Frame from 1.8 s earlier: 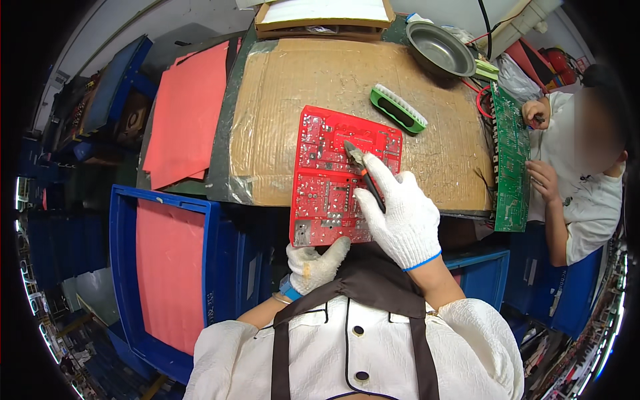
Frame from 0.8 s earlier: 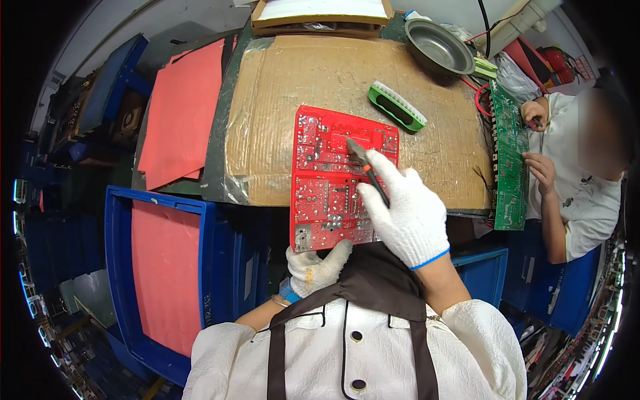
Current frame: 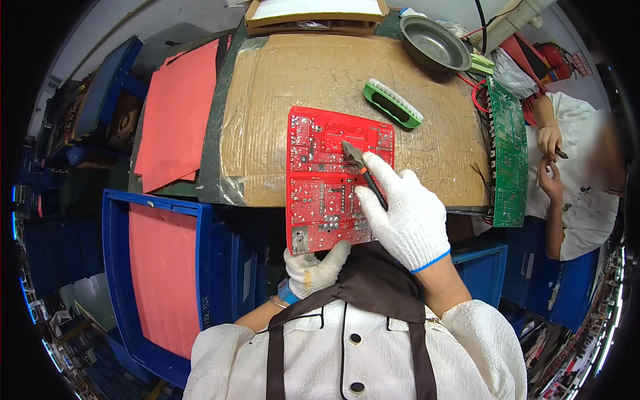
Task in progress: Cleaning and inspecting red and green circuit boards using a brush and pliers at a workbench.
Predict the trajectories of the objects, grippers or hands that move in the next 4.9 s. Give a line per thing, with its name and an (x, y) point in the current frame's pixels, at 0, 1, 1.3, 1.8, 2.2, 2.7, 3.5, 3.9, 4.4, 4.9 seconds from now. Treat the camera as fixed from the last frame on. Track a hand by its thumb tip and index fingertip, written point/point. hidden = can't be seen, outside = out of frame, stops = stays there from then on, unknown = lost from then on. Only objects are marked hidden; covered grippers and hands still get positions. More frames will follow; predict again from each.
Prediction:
red circuit board: (336, 178) (309, 177) (302, 175) (313, 178) (311, 167) (314, 165) (322, 159) (320, 162) (291, 160) (271, 152)
black and orange cutting pliers: (361, 168) (373, 169) (361, 170) (397, 172) (401, 176) (384, 169) (382, 166) (365, 185) (403, 158) (398, 158)
left hand: (344, 245)/(332, 224) (313, 240)/(290, 217) (309, 239)/(284, 221) (306, 233)/(284, 216) (272, 211)/(263, 191) (277, 199)/(263, 184) (276, 191)/(267, 175) (270, 191)/(263, 175) (234, 184)/(233, 172) (220, 162)/(221, 147)
right hand: (361, 195)/(370, 160) (366, 190)/(376, 162) (360, 193)/(370, 164) (393, 193)/(405, 167) (396, 193)/(408, 167) (382, 189)/(389, 159) (378, 194)/(386, 162) (363, 210)/(369, 174) (396, 181)/(412, 154) (392, 179)/(409, 155)

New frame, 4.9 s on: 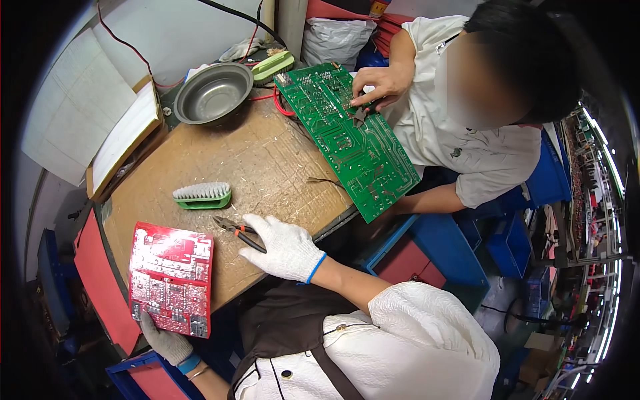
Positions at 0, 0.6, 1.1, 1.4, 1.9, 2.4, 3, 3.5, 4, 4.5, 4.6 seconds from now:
red circuit board: (171, 278) (170, 281) (171, 277) (174, 275) (172, 274) (170, 274) (167, 268) stops
black and orange cutting pliers: (238, 230) (235, 236) (235, 234) (238, 233) (243, 227) (250, 225) (260, 235) (254, 233) stops
left hand: (145, 311)/(140, 298) (138, 313)/(141, 296) (139, 310)/(142, 294) (140, 309)/(145, 293) (146, 307)/(142, 298) (147, 305)/(142, 297) (137, 305)/(136, 291) (135, 299)/(135, 288) stops
right hand: (243, 252)/(248, 217) (243, 258)/(244, 224) (242, 256)/(244, 225) (243, 255)/(245, 224) (249, 252)/(251, 221) (259, 249)/(260, 221) (266, 259)/(271, 233) (260, 257)/(269, 233) stops

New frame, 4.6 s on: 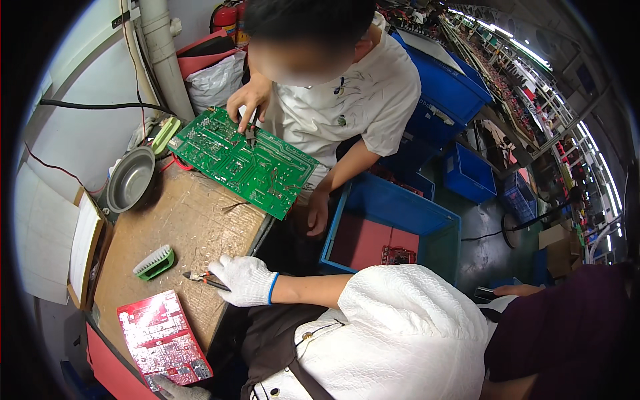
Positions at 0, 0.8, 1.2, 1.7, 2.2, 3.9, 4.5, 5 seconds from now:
red circuit board: (163, 341) (163, 304) (163, 294) (161, 310) (162, 326) (165, 327) (167, 330) (159, 332)
black and orange cutting pliers: (205, 278) (203, 280) (205, 278) (201, 278) (202, 278) (247, 266) (184, 276) (184, 276)
green scrub brush with white bristles: (154, 262) (154, 262) (154, 262) (154, 262) (154, 262) (154, 262) (154, 262) (131, 252)
left hand: (151, 378)/(153, 373) (152, 377)/(151, 370) (146, 362)/(145, 362) (149, 372)/(143, 373) (150, 371)/(145, 366) (153, 371)/(145, 367) (153, 370)/(152, 364) (133, 367)/(134, 350)
right hand: (220, 293)/(216, 270) (215, 289)/(212, 270) (218, 285)/(210, 262) (219, 280)/(214, 261) (218, 279)/(213, 260) (264, 273)/(260, 250) (190, 275)/(187, 268) (147, 246)/(148, 242)

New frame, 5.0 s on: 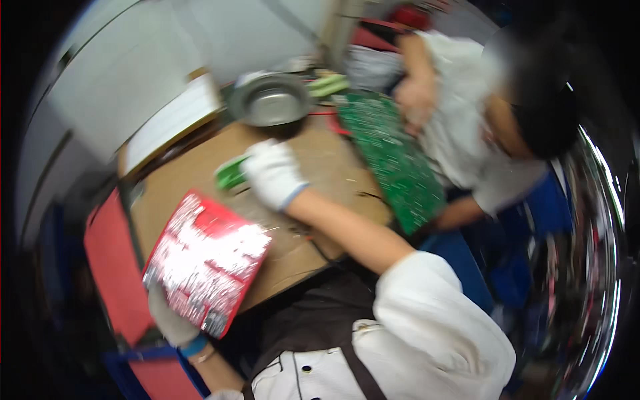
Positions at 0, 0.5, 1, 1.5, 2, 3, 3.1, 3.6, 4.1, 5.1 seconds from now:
red circuit board: (207, 262) (231, 245) (227, 248) (223, 250) (220, 249) (219, 247) (217, 253) (213, 255) (218, 255) (221, 254)
green scrub brush with white bristles: (238, 170) (276, 91) (283, 97) (237, 153) (223, 208) (224, 198) (238, 228) (192, 216) (172, 236) (183, 230)
left hand: (150, 278)/(163, 261) (180, 259)/(186, 257) (198, 297)/(194, 288) (214, 299)/(214, 291) (220, 289)/(223, 281) stops
right hand: (252, 173)/(256, 171) (276, 96)/(277, 74) (278, 96)/(276, 82) (239, 155)/(226, 135) (232, 208)/(223, 192) (235, 199)/(224, 181) (243, 218)/(229, 200) (192, 225)/(184, 216) (179, 235)/(172, 223) (187, 231)/(184, 216)

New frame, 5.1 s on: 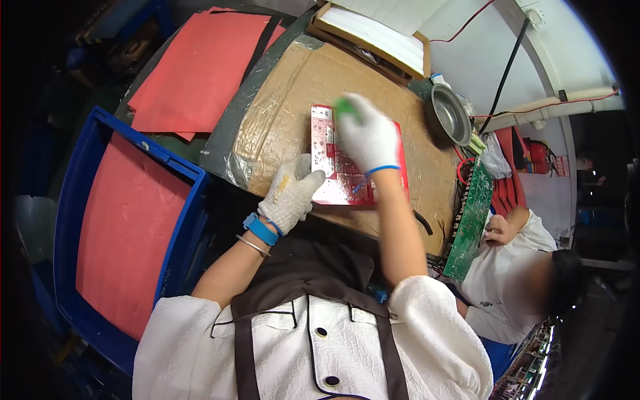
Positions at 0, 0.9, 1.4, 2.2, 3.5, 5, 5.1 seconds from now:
green scrub brush with white bristles: (346, 112) (332, 157) (341, 149) (337, 191) (445, 113) (344, 128) (343, 148)
left hand: (323, 173)/(323, 172) (317, 161)/(321, 169) (320, 165)/(320, 166) (320, 168)/(324, 173) (313, 172)/(314, 182) (321, 185)/(325, 173) (320, 184)/(323, 172)
right hand: (344, 116)/(347, 105) (337, 155)/(338, 135) (344, 146)/(345, 128) (339, 175)/(338, 151) (444, 105)/(447, 103) (351, 143)/(343, 124) (355, 159)/(345, 141)

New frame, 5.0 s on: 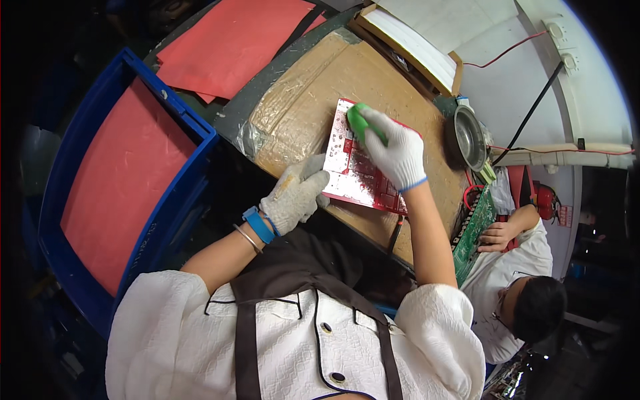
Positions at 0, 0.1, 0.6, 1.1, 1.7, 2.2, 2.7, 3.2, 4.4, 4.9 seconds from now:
green scrub brush with white bristles: (361, 124) (355, 143) (346, 173) (386, 190) (379, 190) (401, 189) (372, 181) (389, 200) (424, 176) (419, 159)
left hand: (326, 175)/(332, 165) (325, 173)/(331, 164) (322, 178)/(328, 168) (319, 160)/(327, 177) (317, 154)/(329, 181) (334, 179)/(332, 191) (333, 183)/(330, 195) (330, 103)/(322, 110) (335, 114)/(325, 123) (335, 116)/(326, 127)
right hand: (365, 140)/(360, 120) (365, 156)/(359, 136) (355, 176)/(349, 155) (375, 200)/(377, 183) (368, 199)/(373, 180) (395, 199)/(402, 188) (377, 192)/(382, 179) (388, 204)/(396, 189) (410, 173)/(416, 163) (412, 157)/(416, 147)

